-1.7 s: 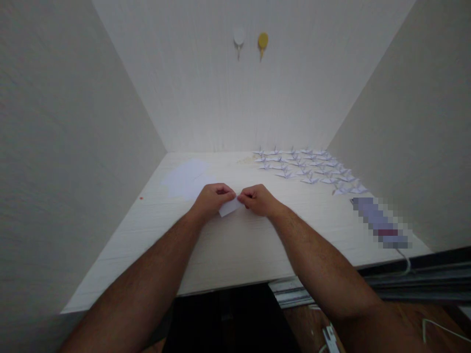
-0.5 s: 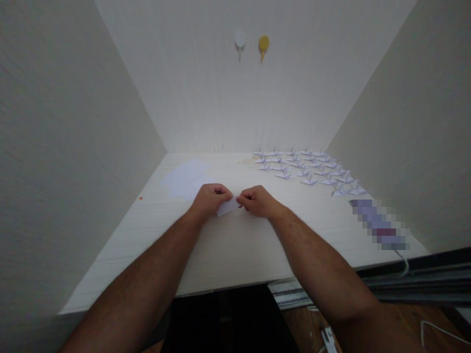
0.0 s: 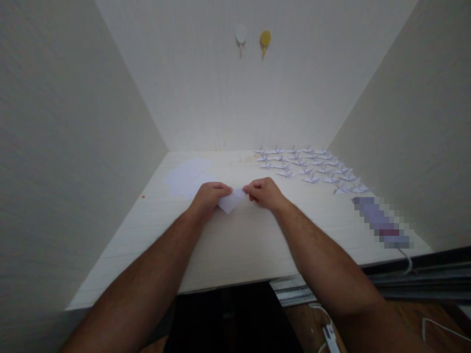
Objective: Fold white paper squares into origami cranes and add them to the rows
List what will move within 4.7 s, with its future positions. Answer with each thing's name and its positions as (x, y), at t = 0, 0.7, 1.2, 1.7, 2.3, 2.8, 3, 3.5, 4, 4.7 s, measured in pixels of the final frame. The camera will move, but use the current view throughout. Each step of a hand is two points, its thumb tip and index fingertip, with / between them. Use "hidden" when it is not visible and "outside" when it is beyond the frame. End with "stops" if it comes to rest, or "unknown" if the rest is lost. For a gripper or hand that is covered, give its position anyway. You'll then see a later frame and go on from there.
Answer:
white origami paper: (231, 200) (238, 201) (240, 188) (241, 194) (238, 198) (237, 200) (237, 199) (238, 197) (239, 196) (239, 192)
left hand: (235, 190)/(231, 193) (236, 194)/(239, 184) (235, 189)/(232, 189) (235, 193)/(235, 197) (232, 193)/(231, 197) (233, 192)/(231, 195) (233, 191)/(231, 195) (237, 190)/(234, 194) stops
right hand: (243, 188)/(249, 198) (247, 183)/(254, 192) (251, 176)/(246, 185) (244, 189)/(245, 194) (242, 191)/(237, 188) (244, 194)/(240, 192) (244, 194)/(240, 191) (242, 191)/(240, 191) (241, 195)/(244, 197) (240, 193)/(245, 196)

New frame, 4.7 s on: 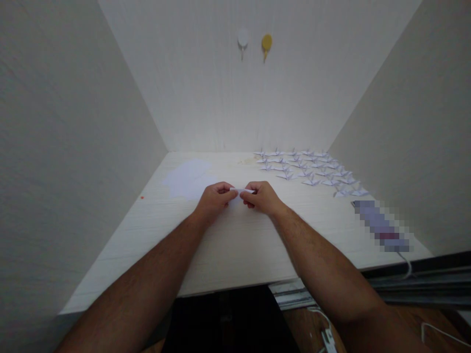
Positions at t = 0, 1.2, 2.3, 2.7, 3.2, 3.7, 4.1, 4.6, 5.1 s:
white origami paper: (238, 194) (236, 199) (238, 201) (238, 203) (238, 206) (237, 207) (236, 205) (235, 200) (239, 192)
right hand: (240, 195)/(245, 198) (240, 199)/(245, 206) (241, 199)/(245, 205) (242, 200)/(245, 205) (240, 200)/(245, 207) (241, 202)/(252, 208) (238, 200)/(250, 209) (240, 198)/(251, 207) (245, 191)/(253, 200)

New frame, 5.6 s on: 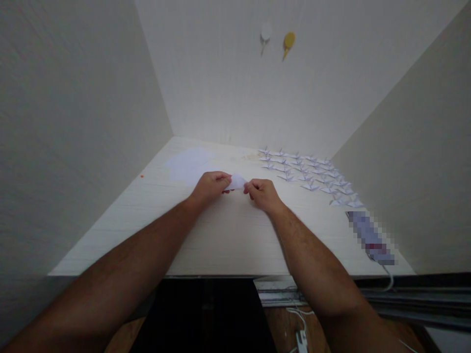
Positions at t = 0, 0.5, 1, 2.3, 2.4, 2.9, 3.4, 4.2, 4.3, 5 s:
left hand: (233, 180)/(234, 177) (242, 193)/(241, 184) (244, 191)/(240, 186) (239, 186)/(239, 181) (240, 186)/(238, 180) (241, 184)/(238, 176) (239, 183)/(237, 176) (239, 184)/(238, 176) (238, 184)/(238, 176) (234, 175)/(232, 169)
right hand: (245, 185)/(245, 194) (246, 183)/(248, 194) (240, 186)/(245, 191) (247, 187)/(249, 190) (248, 186)/(250, 189) (248, 184)/(251, 182) (248, 184)/(246, 183) (241, 189)/(239, 179) (241, 189)/(239, 179) (237, 191)/(241, 178)

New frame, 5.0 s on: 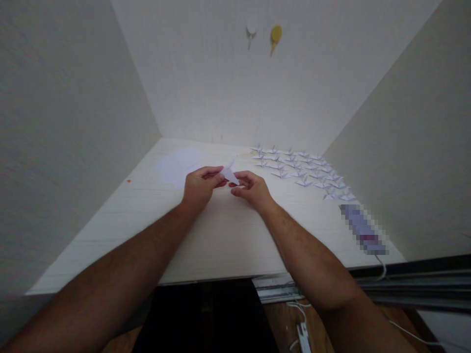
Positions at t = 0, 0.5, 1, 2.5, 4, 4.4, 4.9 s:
white origami paper: (230, 174) (231, 172) (232, 177) (230, 182) (230, 187) (231, 186) (236, 183)
left hand: (227, 175)/(224, 169) (228, 175)/(224, 172) (234, 181)/(226, 181) (235, 182)/(230, 180) (236, 186)/(232, 189) (236, 188)/(231, 188) (234, 187)/(230, 192)
right hand: (231, 192)/(234, 178) (235, 181)/(236, 178) (237, 178)/(240, 177) (236, 180)/(234, 178) (235, 182)/(236, 184) (235, 184)/(236, 186) (242, 178)/(244, 183)

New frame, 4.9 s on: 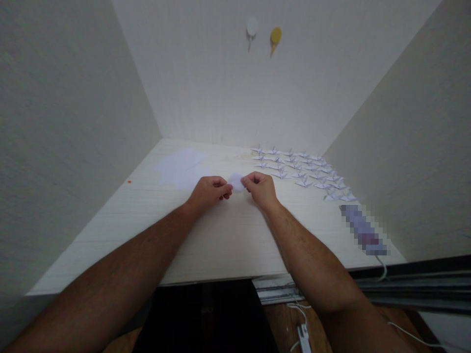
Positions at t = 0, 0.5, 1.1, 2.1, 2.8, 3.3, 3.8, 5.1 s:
left hand: (234, 187)/(230, 192) (235, 185)/(232, 189) (238, 191)/(234, 196) (232, 180)/(231, 180) (232, 184)/(232, 183) (234, 193)/(231, 195) (233, 189)/(226, 190) (231, 184)/(225, 184)

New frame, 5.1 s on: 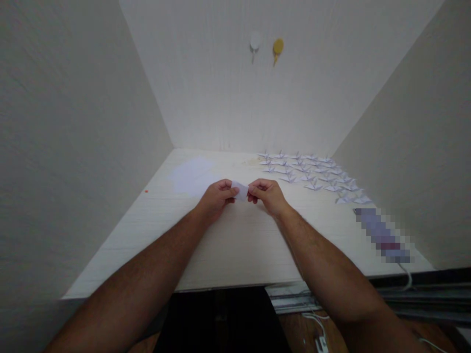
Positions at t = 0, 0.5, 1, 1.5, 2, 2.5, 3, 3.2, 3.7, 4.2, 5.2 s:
right hand: (249, 188)/(249, 191) (247, 188)/(249, 188) (245, 190)/(243, 186) (247, 191)/(244, 189) (247, 194)/(246, 192) (247, 195)/(244, 194) (243, 191)/(247, 193) (244, 193)/(249, 196) (244, 195)/(246, 198) stops

